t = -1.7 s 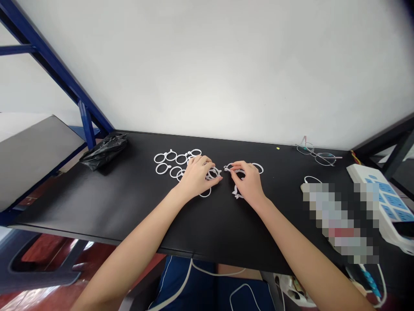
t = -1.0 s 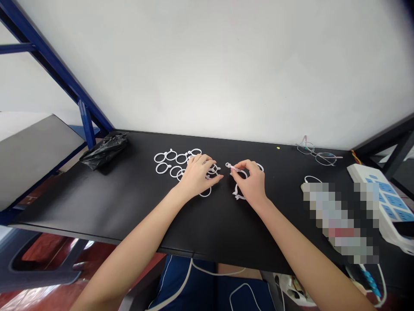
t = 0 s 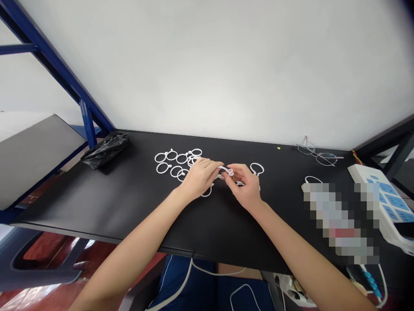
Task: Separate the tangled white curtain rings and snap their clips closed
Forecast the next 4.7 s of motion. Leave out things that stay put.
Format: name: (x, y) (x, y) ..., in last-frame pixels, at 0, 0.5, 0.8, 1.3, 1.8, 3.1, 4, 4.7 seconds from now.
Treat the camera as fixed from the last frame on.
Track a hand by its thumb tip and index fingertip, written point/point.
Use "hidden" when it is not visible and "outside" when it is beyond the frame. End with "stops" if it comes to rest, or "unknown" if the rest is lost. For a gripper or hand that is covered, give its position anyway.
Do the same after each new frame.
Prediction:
white curtain ring: (224, 170) (217, 173) (219, 171) (218, 174) (216, 176) (213, 172) stops
left hand: (219, 168)/(224, 167) (217, 166)/(222, 165) (223, 170)/(227, 165) (224, 167)/(219, 180) (219, 166)/(218, 180) (227, 184)/(215, 174) (223, 180)/(214, 174) (223, 181)/(215, 174)
right hand: (224, 175)/(227, 169) (223, 179)/(220, 173) (224, 177)/(226, 180) (226, 177)/(229, 190) (225, 178)/(231, 190) (239, 171)/(235, 168) (236, 167)/(239, 164) (247, 168)/(242, 166)

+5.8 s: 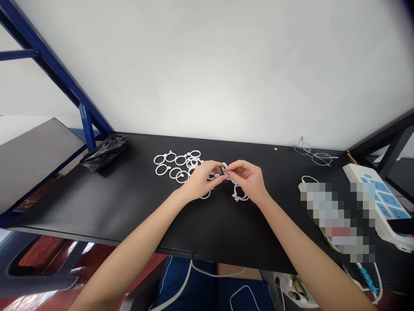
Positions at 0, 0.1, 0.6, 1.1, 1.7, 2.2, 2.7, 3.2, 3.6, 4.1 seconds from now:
white curtain ring: (223, 170) (223, 171) (223, 176) (222, 175) (220, 170) (216, 170) (218, 173) (220, 174) (218, 171) (216, 177)
left hand: (226, 177)/(225, 168) (225, 174)/(224, 167) (225, 173)/(224, 172) (223, 167)/(218, 175) (218, 160)/(216, 170) (224, 168)/(222, 175) (226, 169)/(220, 179) (225, 168)/(218, 182) (222, 166)/(219, 177) (226, 186)/(220, 172)
right hand: (227, 171)/(229, 171) (227, 171)/(229, 170) (225, 175)/(226, 172) (227, 172)/(229, 169) (225, 175)/(227, 171) (226, 171)/(227, 177) (230, 171)/(232, 186) (230, 171)/(231, 186) (248, 158)/(244, 169) (234, 166)/(238, 176)

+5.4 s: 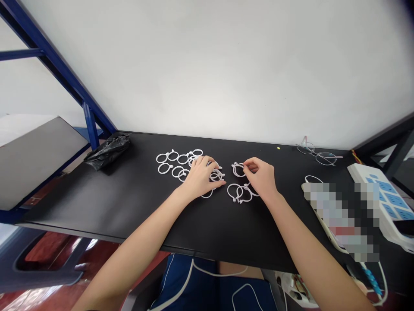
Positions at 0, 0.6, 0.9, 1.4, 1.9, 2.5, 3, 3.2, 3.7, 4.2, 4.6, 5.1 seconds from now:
white curtain ring: (240, 169) (236, 169) (230, 170) (225, 168) (226, 167) (224, 169) (224, 169) (224, 170) (223, 170) (213, 169) stops
left hand: (224, 182)/(219, 171) (231, 179)/(226, 171) (231, 177)/(230, 174) (227, 170)/(230, 168) (229, 172)/(226, 171) (230, 174)/(221, 166) (230, 174)/(217, 169) (230, 175)/(216, 169) (229, 174)/(216, 167) (218, 173)/(219, 167) (219, 172)/(218, 167) (225, 168)/(225, 165)
right hand: (246, 167)/(244, 166) (237, 164)/(239, 166) (229, 169)/(230, 168) (227, 172)/(224, 170) (230, 168)/(229, 165) (231, 166)/(230, 167) (232, 165)/(230, 168) (233, 165)/(231, 170) (232, 165)/(230, 168) (235, 172)/(234, 164) (234, 170)/(234, 163) (233, 163)/(230, 163)

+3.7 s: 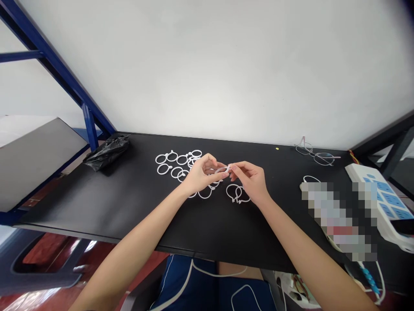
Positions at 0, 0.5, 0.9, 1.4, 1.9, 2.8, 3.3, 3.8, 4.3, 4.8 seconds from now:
white curtain ring: (222, 170) (212, 170) (213, 170) (210, 171) hidden hidden hidden hidden hidden hidden
white curtain ring: hidden (238, 171) (237, 170) (231, 170) (229, 175) (224, 176) (230, 178) (230, 179) (230, 174) (230, 174)
left hand: (228, 174)/(215, 168) (217, 174)/(218, 168) (218, 172)/(217, 168) (224, 169)/(224, 166) (225, 169)/(224, 170) (225, 171)/(224, 171) (230, 177)/(228, 170) (234, 189)/(232, 177) (231, 183)/(234, 173) (231, 184)/(235, 173)
right hand: (231, 165)/(229, 168) (234, 173)/(233, 164) (233, 171)/(233, 164) (232, 163)/(229, 164) (231, 164)/(229, 166) (222, 178)/(228, 177) (227, 172)/(230, 169) (227, 172)/(234, 173) (233, 164)/(232, 168) (232, 165)/(233, 168)

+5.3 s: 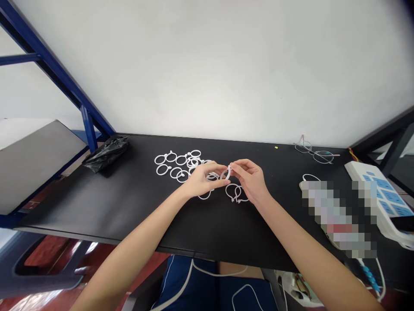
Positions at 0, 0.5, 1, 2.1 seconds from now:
white curtain ring: (228, 173) (213, 171) (213, 171) (213, 175)
white curtain ring: (232, 191) (232, 191) (232, 180) (230, 174)
left hand: (230, 183)/(231, 172) (218, 175)/(219, 164) (218, 175)/(219, 167) (228, 181)/(230, 168)
right hand: (231, 164)/(233, 166) (230, 187)/(226, 175) (234, 175)/(230, 172) (227, 169)/(232, 174)

